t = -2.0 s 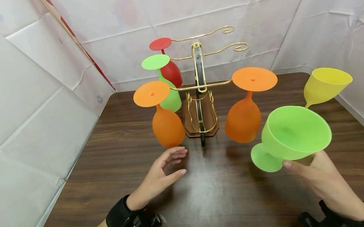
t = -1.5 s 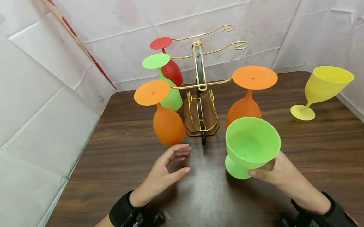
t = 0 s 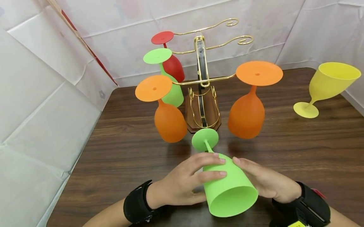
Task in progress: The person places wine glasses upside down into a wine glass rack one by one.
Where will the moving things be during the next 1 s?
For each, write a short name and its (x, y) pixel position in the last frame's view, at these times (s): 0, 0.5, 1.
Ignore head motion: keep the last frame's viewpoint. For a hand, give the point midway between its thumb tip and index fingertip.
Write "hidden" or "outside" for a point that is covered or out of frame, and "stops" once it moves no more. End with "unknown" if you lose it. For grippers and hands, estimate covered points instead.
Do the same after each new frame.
green plastic wine glass: (225, 180) (220, 167) (219, 158)
left hand: (217, 189) (201, 162) (205, 163)

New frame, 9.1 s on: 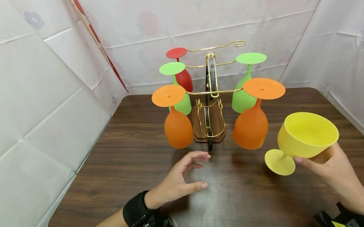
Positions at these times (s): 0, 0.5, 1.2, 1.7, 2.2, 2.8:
yellow plastic wine glass: (303, 140) (273, 158) (223, 172) (218, 174) (225, 187) hidden
right hand: (294, 144) (268, 164) (223, 173) (227, 167) (227, 167) unknown

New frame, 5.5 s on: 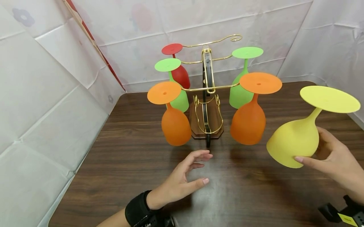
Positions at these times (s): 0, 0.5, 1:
yellow plastic wine glass: (299, 136) (291, 109) (284, 81)
right hand: (295, 143) (289, 113) (281, 86)

